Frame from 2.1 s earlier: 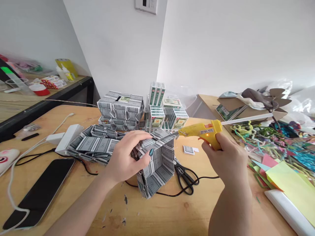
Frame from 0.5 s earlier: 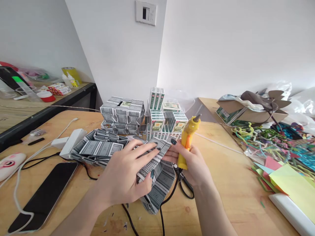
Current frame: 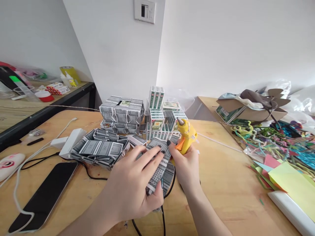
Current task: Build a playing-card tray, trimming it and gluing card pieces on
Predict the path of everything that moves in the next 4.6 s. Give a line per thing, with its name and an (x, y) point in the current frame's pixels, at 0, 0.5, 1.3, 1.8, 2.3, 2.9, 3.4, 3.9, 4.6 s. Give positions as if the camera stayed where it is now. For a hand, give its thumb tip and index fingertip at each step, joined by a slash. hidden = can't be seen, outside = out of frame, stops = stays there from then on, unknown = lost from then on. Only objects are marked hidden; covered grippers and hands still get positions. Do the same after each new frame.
playing-card tray: (160, 165) (163, 159) (160, 149) (155, 178) (158, 181) (157, 179) (158, 180) (158, 182) (157, 182)
yellow hot glue gun: (186, 134) (191, 133) (193, 131) (208, 147) (204, 156) stops
left hand: (157, 182)/(165, 157) (161, 177)/(166, 152) (159, 166)/(161, 152) (144, 143)/(146, 140) (148, 146)/(150, 146) (148, 147)/(151, 147) (148, 146)/(151, 144) (157, 144)/(158, 147) (155, 145)/(157, 148)
right hand: (170, 143)/(176, 147) (173, 141)/(177, 144) (178, 138)/(180, 141) (201, 152)/(204, 155) (202, 161)/(204, 164) (202, 161)/(204, 162) (200, 167)/(204, 162) (167, 152)/(169, 158) (163, 152)/(162, 156)

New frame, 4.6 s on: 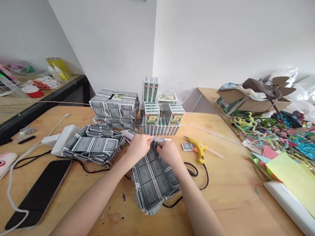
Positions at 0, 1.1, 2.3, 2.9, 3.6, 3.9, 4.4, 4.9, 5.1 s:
playing-card tray: (154, 177) (153, 176) (153, 173) (155, 173) (151, 169) (151, 170) (149, 173) stops
yellow hot glue gun: (199, 148) (199, 148) (199, 148) (199, 148) (199, 147) (197, 148) (182, 134) (158, 134) (158, 133)
left hand: (151, 140)/(153, 143) (151, 147)/(153, 140) (119, 127)/(124, 113) (134, 155)/(137, 144) (142, 145)/(145, 134) (141, 156)/(142, 137) (139, 155)/(143, 140) (139, 156)/(139, 144) (139, 156)/(139, 145)
right hand: (159, 147)/(159, 151) (159, 146)/(160, 149) (160, 146)/(161, 152) (160, 146)/(162, 151) (199, 150)/(204, 160) (197, 155)/(199, 160) (174, 141)/(184, 146) (163, 141)/(166, 138) (163, 140)/(166, 138)

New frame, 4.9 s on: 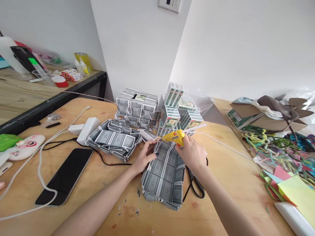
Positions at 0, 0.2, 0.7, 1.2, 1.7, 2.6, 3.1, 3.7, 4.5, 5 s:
yellow hot glue gun: (176, 137) (176, 137) (175, 137) (175, 136) (181, 134) (223, 170) stops
left hand: (157, 155)/(157, 144) (157, 156)/(157, 145) (157, 156)/(156, 146) (157, 156)/(157, 146) (157, 155)/(156, 147) (158, 147)/(162, 143) (158, 142)/(161, 140) (158, 142)/(161, 139) (159, 142)/(163, 141) (161, 144)/(163, 146)
right hand: (179, 144)/(182, 142) (179, 143)/(182, 142) (180, 144)/(181, 141) (180, 143)/(181, 139) (183, 141)/(184, 142) (187, 141)/(183, 142) (169, 140)/(163, 140) stops

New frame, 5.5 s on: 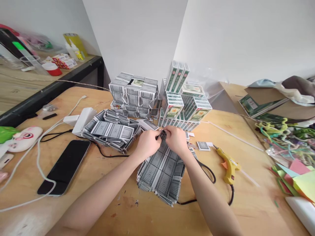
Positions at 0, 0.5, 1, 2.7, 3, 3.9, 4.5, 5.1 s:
yellow hot glue gun: (230, 165) (230, 165) (230, 165) (229, 161) (226, 149) (178, 130) (178, 131) (212, 144)
left hand: (159, 138)/(165, 135) (160, 137)/(165, 134) (160, 137)/(165, 135) (160, 138)/(163, 131) (159, 138)/(162, 132) (159, 138)/(163, 132) (159, 139)/(162, 132) (164, 140)/(167, 122)
right hand: (168, 131)/(163, 133) (168, 137)/(163, 132) (168, 135)/(163, 133) (222, 160)/(224, 159) (209, 151)/(219, 154) (186, 137)/(185, 133) (188, 138)/(185, 131) (208, 150)/(213, 150)

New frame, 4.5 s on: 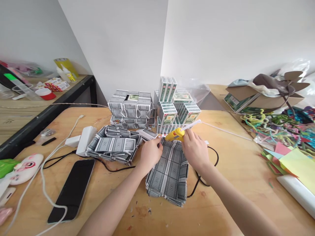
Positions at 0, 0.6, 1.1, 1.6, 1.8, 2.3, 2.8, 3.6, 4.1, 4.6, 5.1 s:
yellow hot glue gun: (176, 135) (206, 142) (234, 147) (229, 153) (232, 156) stops
left hand: (161, 145)/(162, 138) (166, 146)/(165, 129) (163, 141)/(166, 141) (163, 140)/(164, 142) (163, 140)/(165, 141) (163, 140)/(164, 141) (161, 139)/(164, 140) (159, 139)/(163, 140) (160, 140)/(163, 141) (160, 141)/(166, 138) (164, 140)/(164, 142)
right hand: (186, 140)/(183, 134) (205, 148)/(209, 147) (223, 149)/(228, 156) (219, 154)/(231, 155) (221, 154)/(238, 153) (191, 144)/(194, 140) (189, 154)/(189, 152) (187, 155)/(194, 164) (188, 152)/(193, 162) stops

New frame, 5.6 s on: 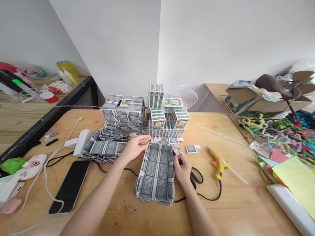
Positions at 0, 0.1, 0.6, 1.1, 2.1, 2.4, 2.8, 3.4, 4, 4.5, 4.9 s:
playing-card tray: (156, 172) (156, 173) (157, 172) (157, 172) (155, 171) (158, 189) (157, 183) (158, 182) (159, 179) stops
small cut playing-card piece: (173, 140) (173, 140) (173, 140) (173, 140) (173, 140) (173, 140) (174, 140) (176, 141) (170, 147) (167, 148) (159, 151)
left hand: (148, 146)/(151, 139) (143, 142)/(144, 141) (133, 143)/(136, 148) (134, 156)/(137, 150) (137, 167)/(138, 151) (135, 177)/(138, 155) (138, 164)/(142, 159) (142, 160)/(146, 151) (141, 157)/(146, 152) stops
right hand: (175, 156)/(177, 165) (175, 156)/(178, 165) (175, 156)/(178, 164) (175, 157)/(178, 165) (170, 165)/(169, 158) (165, 171)/(163, 164) (176, 143)/(175, 139) (178, 145)/(175, 145) (172, 152)/(170, 150) (171, 152)/(169, 148) (160, 154)/(155, 152)

